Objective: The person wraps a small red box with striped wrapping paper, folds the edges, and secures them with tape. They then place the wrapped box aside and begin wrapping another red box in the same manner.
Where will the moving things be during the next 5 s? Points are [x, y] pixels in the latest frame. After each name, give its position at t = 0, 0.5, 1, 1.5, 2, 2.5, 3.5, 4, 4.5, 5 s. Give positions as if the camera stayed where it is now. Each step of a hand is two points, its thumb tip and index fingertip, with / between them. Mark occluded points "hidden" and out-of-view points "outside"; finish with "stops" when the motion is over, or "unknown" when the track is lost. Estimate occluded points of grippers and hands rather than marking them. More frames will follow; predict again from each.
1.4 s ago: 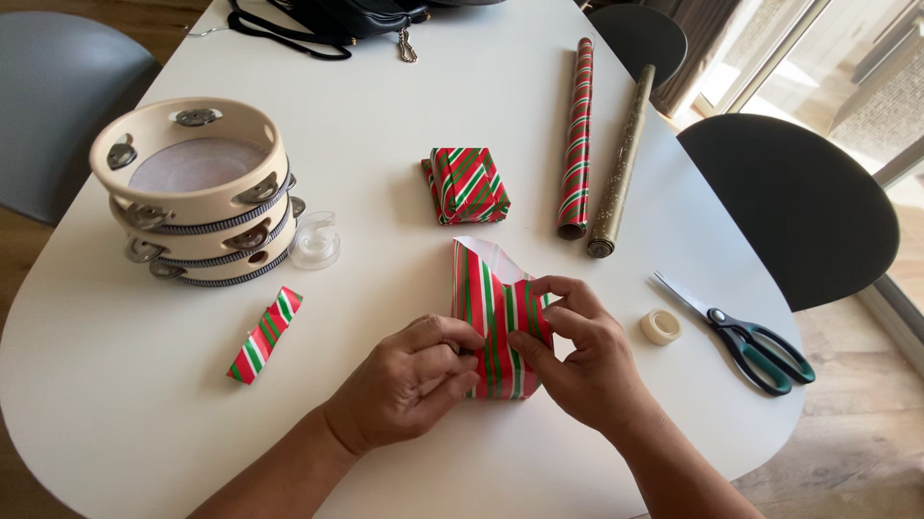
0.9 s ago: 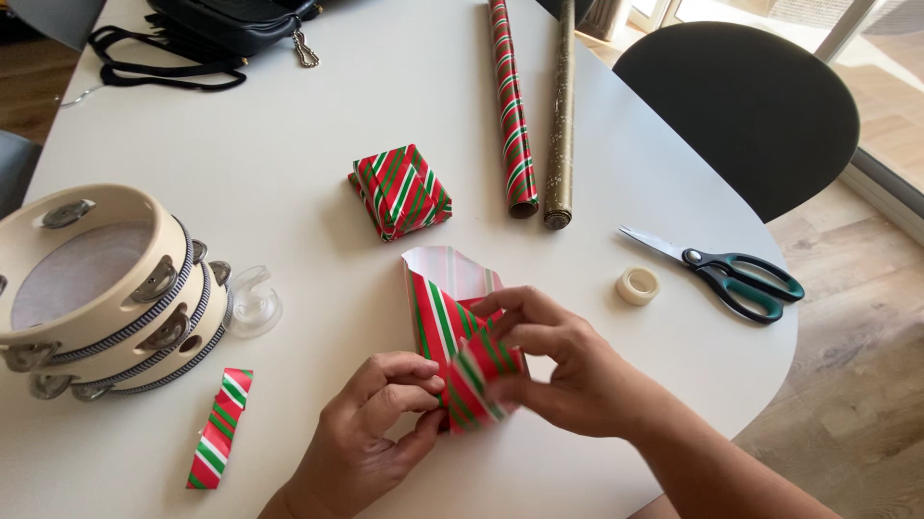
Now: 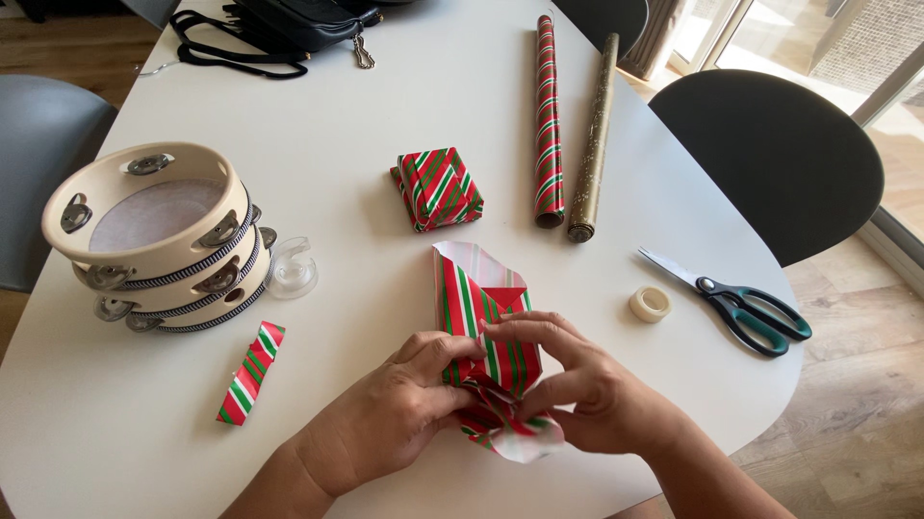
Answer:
red box partly wrapped in striped paper: [488, 343] [494, 343] [491, 342] [492, 347] [492, 346] [492, 343] [492, 321] [491, 318] [482, 334] [484, 321]
left hand: [462, 422]/[472, 408] [466, 414]/[485, 390] [452, 407]/[481, 381] [457, 419]/[452, 399] [441, 412]/[439, 406] [458, 417]/[463, 409] [471, 395]/[461, 354] [477, 361]/[473, 344] [464, 420]/[454, 373] [447, 414]/[485, 395]
right hand: [528, 427]/[521, 423] [530, 439]/[524, 439] [537, 438]/[532, 444] [533, 440]/[528, 444] [532, 441]/[528, 441] [533, 440]/[524, 437] [517, 354]/[512, 338] [515, 336]/[509, 318] [523, 448]/[499, 444] [529, 453]/[478, 436]

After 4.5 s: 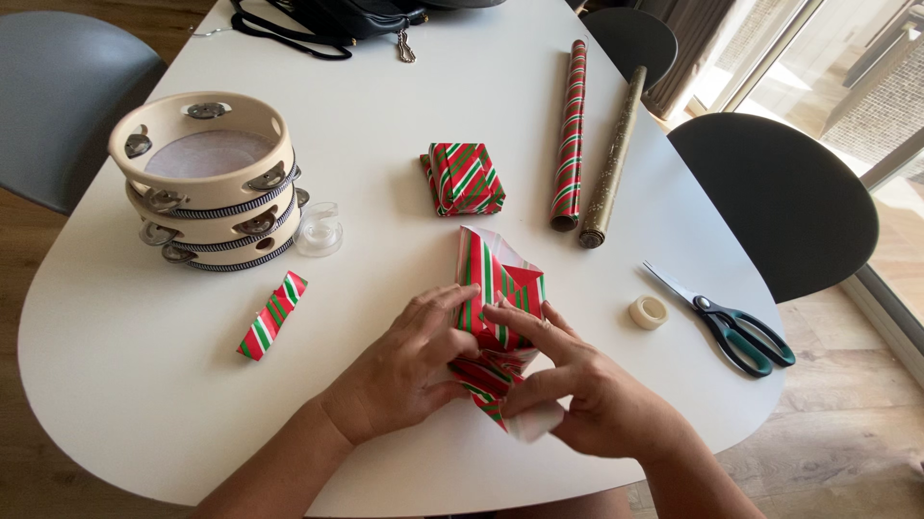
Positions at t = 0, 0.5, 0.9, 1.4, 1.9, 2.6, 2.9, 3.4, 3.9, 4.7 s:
red box partly wrapped in striped paper: [500, 314] [499, 306] [498, 306] [497, 305] [502, 301] [503, 308] [504, 311] [516, 303] [512, 298] [511, 310]
left hand: [470, 394]/[470, 345] [453, 389]/[491, 375] [467, 383]/[484, 368] [456, 398]/[475, 389] [455, 389]/[472, 373] [456, 357]/[459, 345] [461, 343]/[468, 336] [487, 346]/[489, 315] [493, 315]/[501, 309] [488, 306]/[487, 250]
right hand: [524, 424]/[504, 414] [528, 431]/[484, 407] [498, 442]/[504, 398] [511, 406]/[489, 381] [501, 419]/[492, 398] [511, 421]/[503, 357] [521, 363]/[525, 348] [515, 351]/[531, 331] [524, 339]/[527, 321] [522, 307]/[528, 293]

